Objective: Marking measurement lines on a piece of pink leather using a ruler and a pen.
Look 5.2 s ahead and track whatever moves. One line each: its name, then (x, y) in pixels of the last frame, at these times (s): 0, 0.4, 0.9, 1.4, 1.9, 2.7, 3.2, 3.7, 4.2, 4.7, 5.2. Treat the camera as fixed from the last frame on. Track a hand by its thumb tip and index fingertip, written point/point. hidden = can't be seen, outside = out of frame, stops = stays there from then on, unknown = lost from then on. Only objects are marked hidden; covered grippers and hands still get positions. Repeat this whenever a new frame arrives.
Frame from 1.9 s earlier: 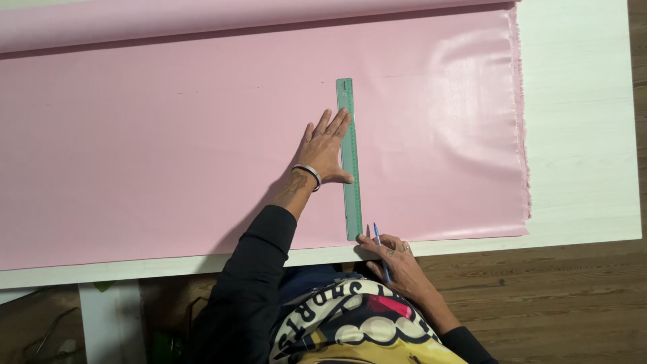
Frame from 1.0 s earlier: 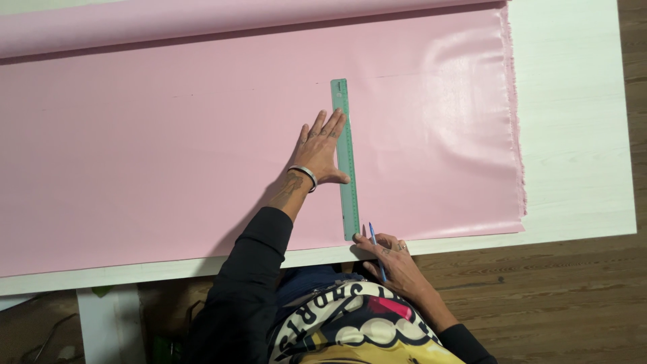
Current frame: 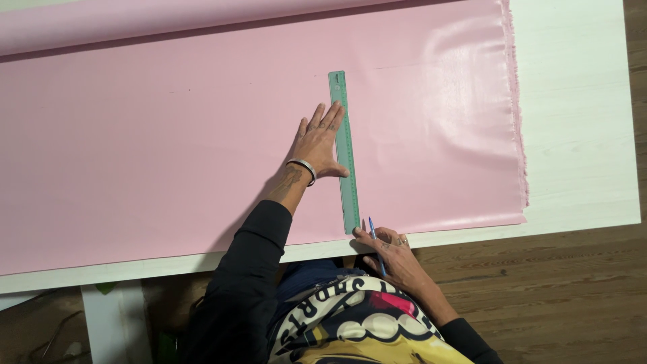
blue ballpoint pen: (377, 247) (384, 243) (380, 244) (378, 244) (379, 244) (378, 242) (380, 241) (399, 183) (378, 141) stops
right hand: (364, 261)/(356, 230) (370, 252)/(364, 231) (368, 254)/(360, 227) (366, 255)/(358, 226) (367, 254)/(358, 227) (365, 253)/(358, 227) (367, 251)/(359, 228) (397, 176)/(384, 169) (366, 133)/(368, 131) (368, 130)/(370, 127) (363, 132)/(366, 128)

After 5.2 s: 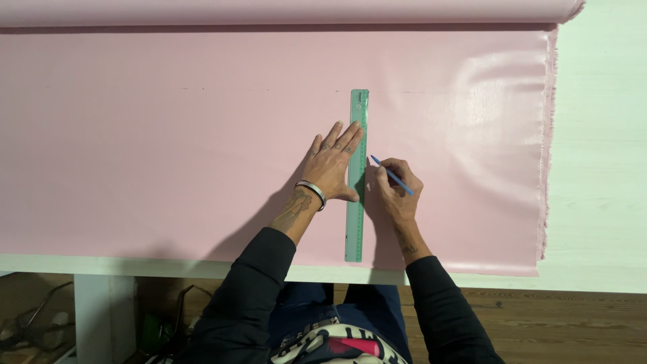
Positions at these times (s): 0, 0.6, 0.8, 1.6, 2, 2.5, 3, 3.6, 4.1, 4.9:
green plastic ruler: (357, 175) (357, 176) (357, 176) (357, 174) (357, 174) (356, 174) (356, 176) (343, 190) (376, 232) (443, 203)
blue ballpoint pen: (392, 175) (387, 175) (388, 175) (388, 172) (386, 172) (384, 173) (383, 173) (416, 226) (458, 267) (541, 229)
left hand: (354, 205)/(362, 130) (355, 205)/(362, 131) (354, 205)/(362, 131) (353, 202)/(361, 128) (353, 203)/(361, 129) (354, 204)/(361, 129) (353, 204)/(360, 130) (344, 219)/(345, 143) (374, 252)/(349, 220) (396, 230)/(396, 203)
right hand: (381, 167)/(384, 164) (377, 166)/(381, 163) (377, 167)/(381, 164) (379, 164)/(382, 159) (378, 165)/(379, 159) (377, 166)/(378, 160) (377, 166)/(379, 162) (408, 222)/(399, 214) (443, 280)/(435, 265) (514, 221)/(518, 213)

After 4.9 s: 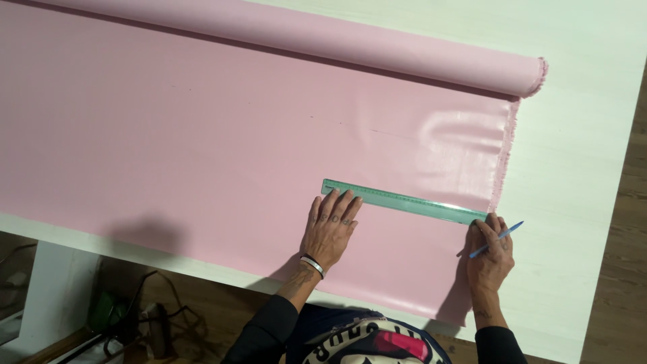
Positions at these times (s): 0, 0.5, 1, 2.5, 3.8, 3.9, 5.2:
green plastic ruler: (406, 203) (409, 201) (407, 199) (408, 195) (359, 219) (351, 210) (324, 178)
blue ballpoint pen: (496, 240) (500, 238) (507, 243) (500, 227) (413, 299) (393, 296) (327, 273)
left hand: (357, 224)/(360, 198) (356, 221)/(360, 196) (362, 219)/(366, 195) (355, 216)/(360, 191) (329, 209)/(328, 182) (328, 195)/(327, 169) (322, 195)/(326, 130)
right hand: (473, 229)/(478, 222) (477, 224)/(481, 218) (483, 226)/(492, 223) (470, 218)/(488, 205) (407, 292)/(408, 276) (391, 296)/(385, 277) (312, 275)/(315, 255)

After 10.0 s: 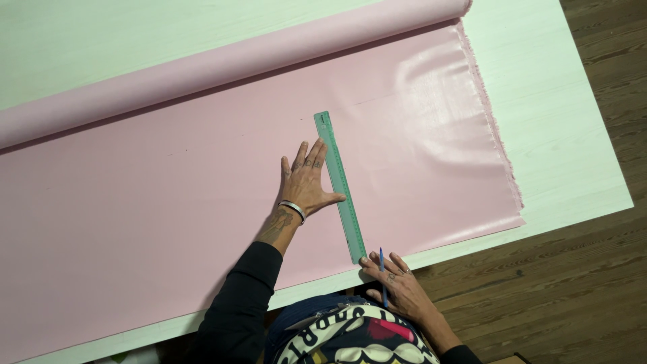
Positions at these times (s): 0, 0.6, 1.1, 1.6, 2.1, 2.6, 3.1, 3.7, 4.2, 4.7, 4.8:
green plastic ruler: (341, 187) (340, 186) (341, 186) (341, 186) (340, 184) (338, 188) (337, 185) (336, 184) (339, 184) (348, 199) (348, 201)
blue ballpoint pen: (383, 277) (382, 276) (382, 276) (382, 276) (380, 276) (374, 172) (339, 128) (349, 163) (411, 292) (394, 282) (391, 282)
left hand: (346, 202)/(326, 144) (346, 202)/(324, 144) (346, 201)/(325, 144) (346, 201)/(325, 144) (347, 200)/(325, 142) (342, 203)/(323, 144) (342, 200)/(321, 143) (341, 202)/(322, 142) (346, 203)/(326, 143) (355, 221)/(334, 161) (355, 220)/(335, 160)
right hand: (368, 292)/(363, 267) (366, 292)/(363, 267) (366, 292)/(363, 266) (367, 293)/(363, 266) (366, 292)/(362, 265) (370, 168)/(369, 160) (334, 126)/(337, 120) (348, 167)/(348, 159) (410, 296)/(411, 290) (391, 288)/(395, 276) (388, 289)/(392, 277)

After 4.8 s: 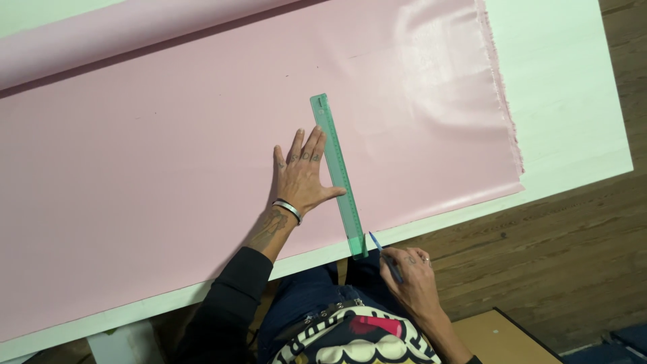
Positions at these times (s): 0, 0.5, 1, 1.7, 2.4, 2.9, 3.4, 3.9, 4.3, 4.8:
green plastic ruler: (339, 176) (340, 175) (339, 175) (340, 177) (194, 199) (262, 162) (251, 122) (249, 116) (255, 115) (256, 114)
blue ballpoint pen: (385, 257) (379, 253) (379, 254) (390, 274) (365, 243) (318, 177) (336, 110) (333, 105) (335, 108) (337, 110)
left hand: (347, 195)/(324, 132) (348, 196)/(325, 134) (348, 198)/(325, 135) (348, 195)/(324, 132) (208, 205)/(142, 183) (241, 186)/(215, 173) (234, 163)/(209, 140) (230, 159)/(208, 135) (233, 156)/(207, 132) (232, 156)/(205, 130)
right hand: (383, 264)/(386, 252) (377, 261)/(378, 250) (377, 262)/(379, 249) (387, 280)/(390, 269) (351, 269)/(348, 250) (296, 204)/(304, 169) (311, 133)/(323, 105) (309, 127)/(320, 101) (311, 128)/(321, 102) (313, 131)/(325, 105)

